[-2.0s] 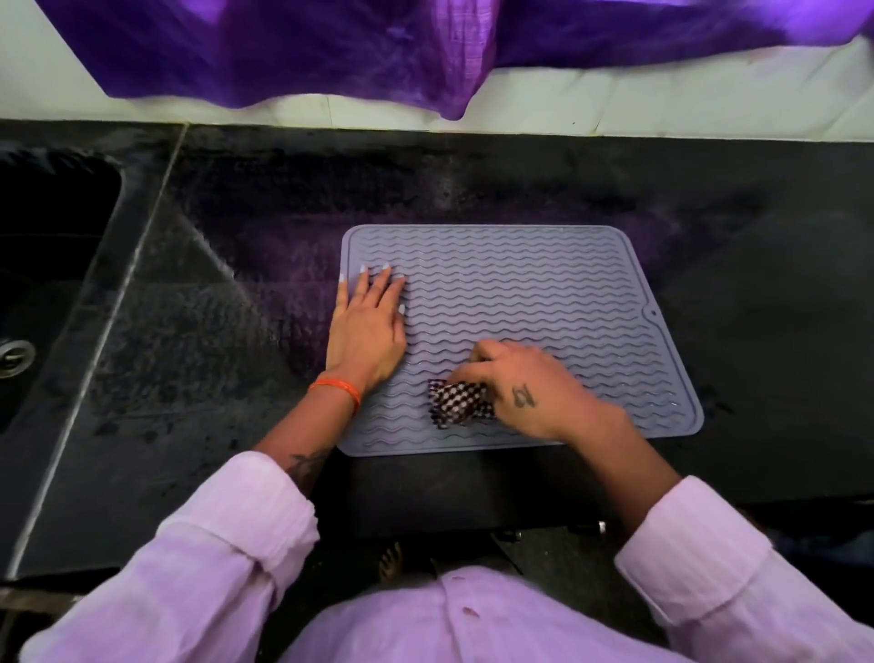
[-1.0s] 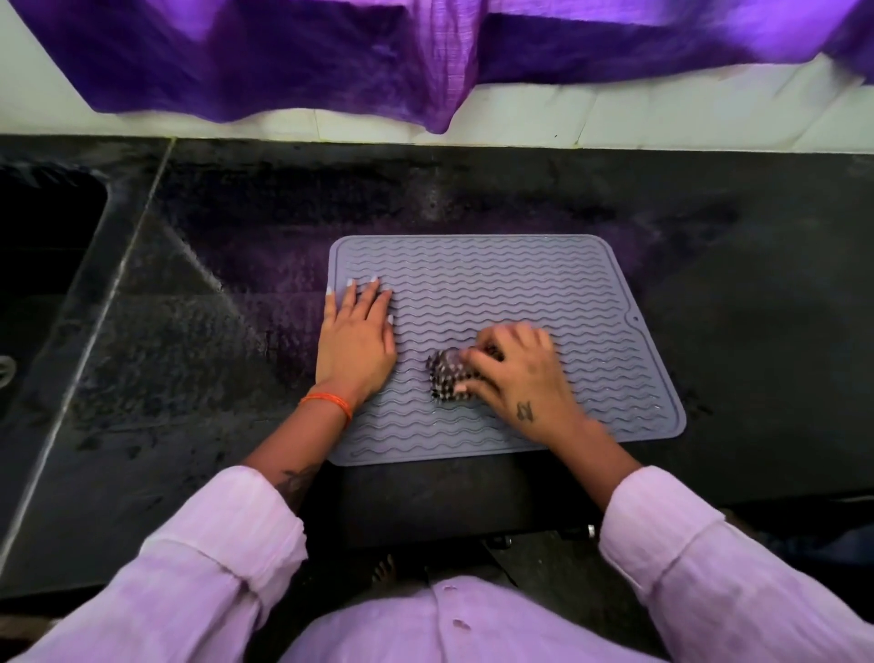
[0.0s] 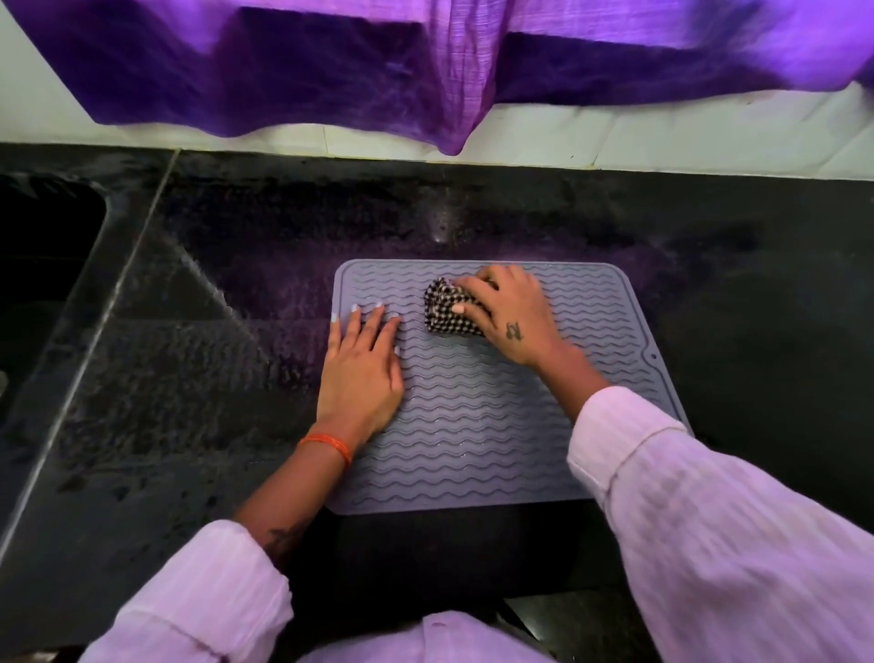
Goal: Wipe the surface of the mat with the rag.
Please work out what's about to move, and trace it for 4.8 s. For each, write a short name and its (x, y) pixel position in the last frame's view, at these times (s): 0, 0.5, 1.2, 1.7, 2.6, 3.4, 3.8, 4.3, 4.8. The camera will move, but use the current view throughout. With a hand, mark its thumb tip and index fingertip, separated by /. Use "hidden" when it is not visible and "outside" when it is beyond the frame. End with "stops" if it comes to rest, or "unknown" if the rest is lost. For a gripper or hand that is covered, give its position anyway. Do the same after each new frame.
black and white checkered rag: (452, 308) (448, 294) (461, 259) (500, 277) (500, 334) (518, 394) (520, 448) (533, 486) (570, 452)
right hand: (455, 304)/(456, 281) (450, 289)/(449, 267) (468, 254)/(463, 235) (515, 276)/(510, 254) (514, 336)/(505, 307) (535, 398)/(524, 367) (542, 457)/(528, 421) (559, 494)/(535, 458) (600, 454)/(571, 420)

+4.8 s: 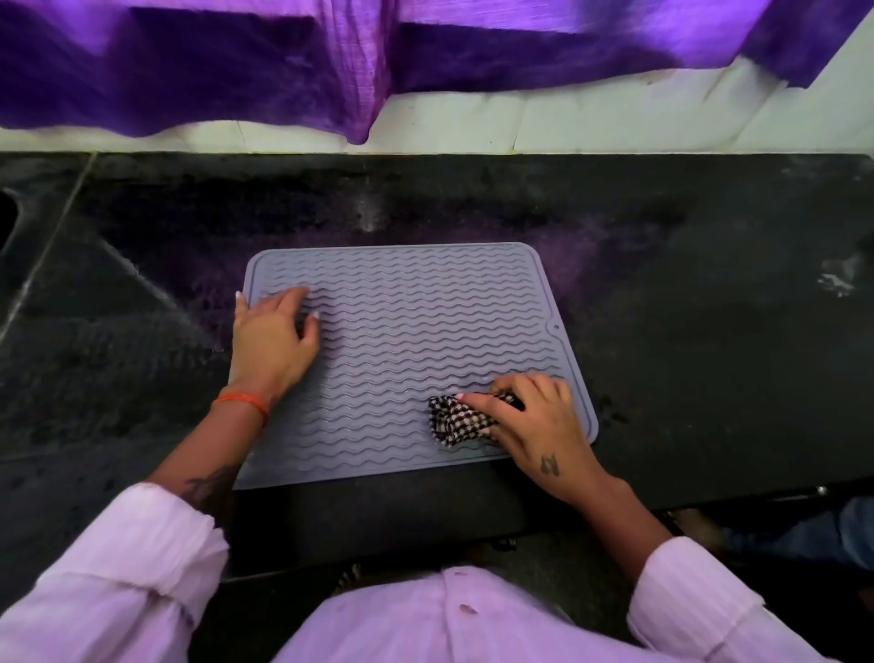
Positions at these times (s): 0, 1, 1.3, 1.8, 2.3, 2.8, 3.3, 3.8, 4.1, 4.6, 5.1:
black and white checkered rag: (463, 418) (461, 325) (459, 306) (454, 272) (459, 255) (506, 250) (525, 262) (513, 302) (512, 324) (515, 376) (500, 387)
left hand: (311, 314)/(301, 288) (344, 311)/(326, 282) stops
right hand: (489, 418)/(466, 389) (474, 321)/(460, 296) (472, 299)/(458, 277) (467, 274)/(456, 248) (470, 248)/(463, 231) (517, 255)/(530, 244) (537, 265)/(544, 248) (537, 315)/(523, 286) (532, 326)/(519, 300) (537, 399)/(530, 360) (514, 411)/(520, 382)

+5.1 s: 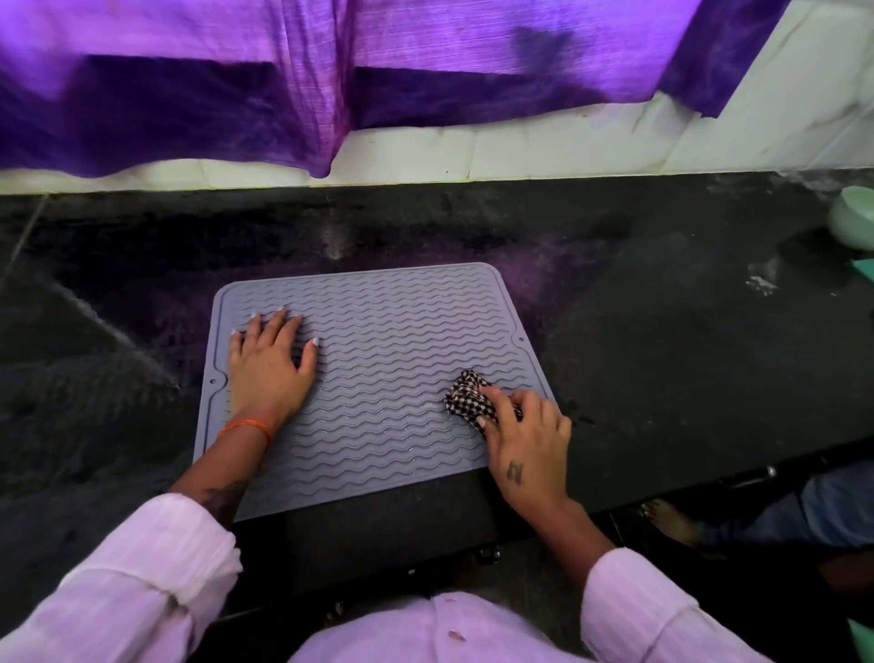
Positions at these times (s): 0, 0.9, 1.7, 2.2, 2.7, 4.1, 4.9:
black and white checkered rag: (472, 399) (383, 413) (280, 442) (207, 480) (192, 497) (219, 352) (231, 299)
left hand: (314, 338)/(295, 313) (296, 359)/(291, 328) (220, 411)/(216, 371) (201, 412)/(178, 377) (203, 411)/(144, 362) (200, 392)/(142, 350) (200, 392)/(161, 341)
right hand: (487, 421)/(491, 393) (384, 427)/(397, 390) (271, 446)/(290, 404) (202, 507)/(207, 463) (182, 508)/(178, 470) (231, 354)/(217, 329) (244, 293)/(231, 264)

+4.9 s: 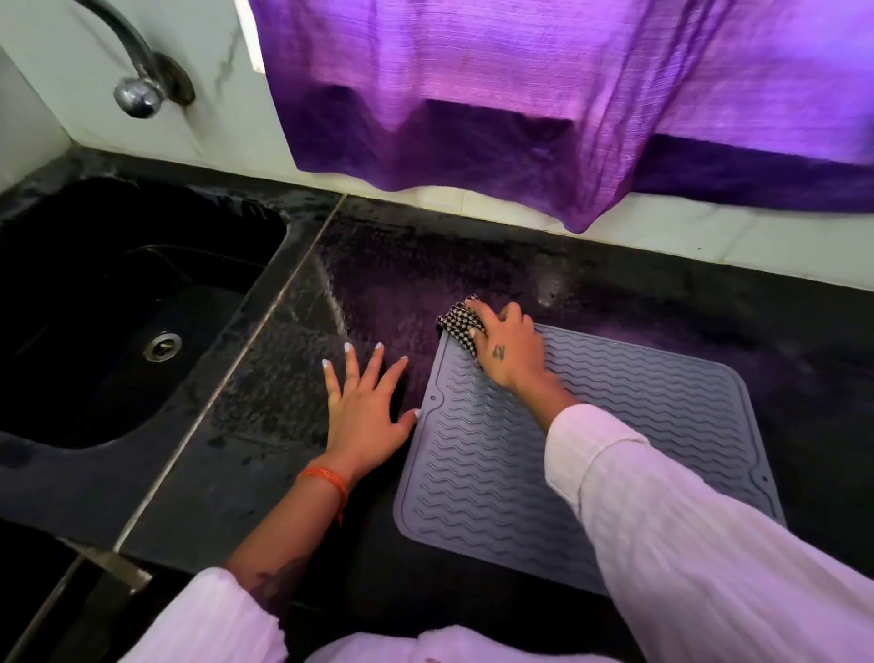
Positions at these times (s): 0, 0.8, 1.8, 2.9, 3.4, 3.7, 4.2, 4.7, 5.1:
black and white checkered rag: (463, 325) (531, 328) (754, 401) (702, 440) (699, 428) (423, 433) (553, 457) (747, 505) (783, 493)
left hand: (418, 402)/(404, 347) (411, 404)/(436, 363) (428, 401)/(427, 353) (428, 399)/(429, 356) stops
right hand: (476, 324)/(473, 294) (530, 344)/(532, 313) (753, 411)/(770, 384) (709, 455)/(718, 423) (694, 445)/(715, 415) (402, 469)/(423, 423) (557, 478)/(564, 433) (758, 542)/(761, 494) (782, 531)/(801, 482)

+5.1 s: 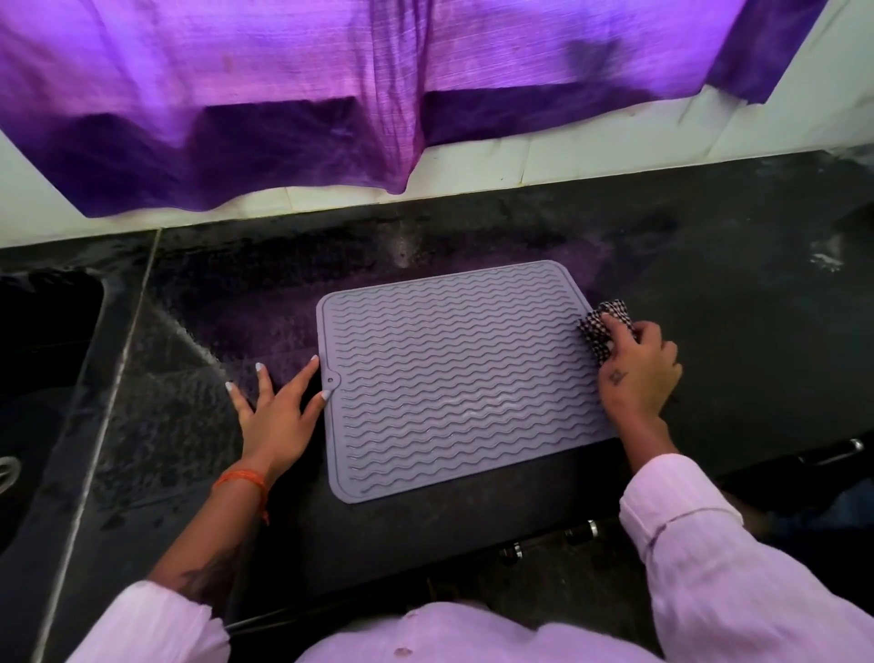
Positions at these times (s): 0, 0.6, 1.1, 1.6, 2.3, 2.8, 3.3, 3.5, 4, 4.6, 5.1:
black and white checkered rag: (606, 329) (474, 330) (403, 317) (337, 301) (333, 305) (338, 320) (340, 338) (342, 352) (347, 378) (344, 424) (347, 453)
left hand: (325, 383)/(313, 351) (323, 382)/(311, 348) (323, 382)/(308, 345) (325, 382)/(308, 346) (324, 382)/(308, 346) (324, 381)/(308, 345) (325, 381)/(307, 345) (325, 382)/(307, 347) (319, 389)/(265, 346) (321, 388)/(263, 352) (326, 389)/(269, 357)
right hand: (615, 356)/(614, 317) (475, 321)/(439, 343) (389, 319)/(396, 281) (338, 318)/(326, 292) (356, 305)/(322, 282) (359, 328)/(323, 308) (361, 338)/(322, 325) (372, 362)/(326, 341) (375, 382)/(330, 365) (382, 450)/(331, 428) (377, 465)/(328, 448)

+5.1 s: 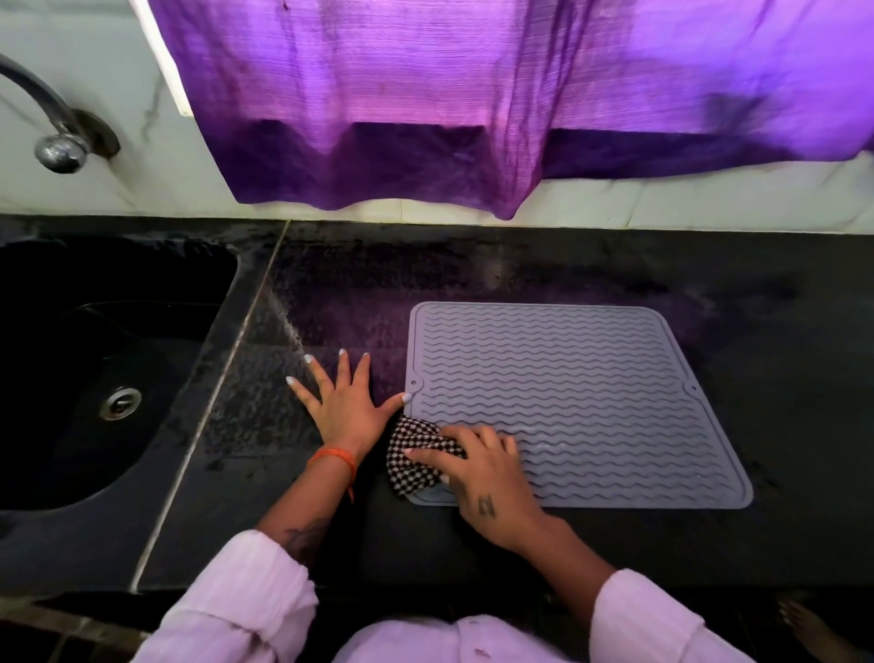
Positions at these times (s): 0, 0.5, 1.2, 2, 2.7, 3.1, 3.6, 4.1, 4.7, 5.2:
black and white checkered rag: (422, 455) (460, 493) (515, 467) (525, 405) (518, 359) (518, 335) (526, 309) (548, 313) (552, 328) (547, 365)
left hand: (408, 390)/(362, 350) (410, 390)/(370, 350) (408, 388)/(409, 352) (484, 378)/(470, 338) (485, 382)/(472, 346) stops
right hand: (447, 474)/(406, 446) (491, 515)/(446, 486) (544, 494)/(504, 458) (545, 429)/(521, 398) (534, 374)/(510, 349) (535, 345)/(508, 325) (544, 315)/(523, 295) (570, 329)/(551, 306) (559, 342)/(547, 317) (564, 388)/(547, 359)

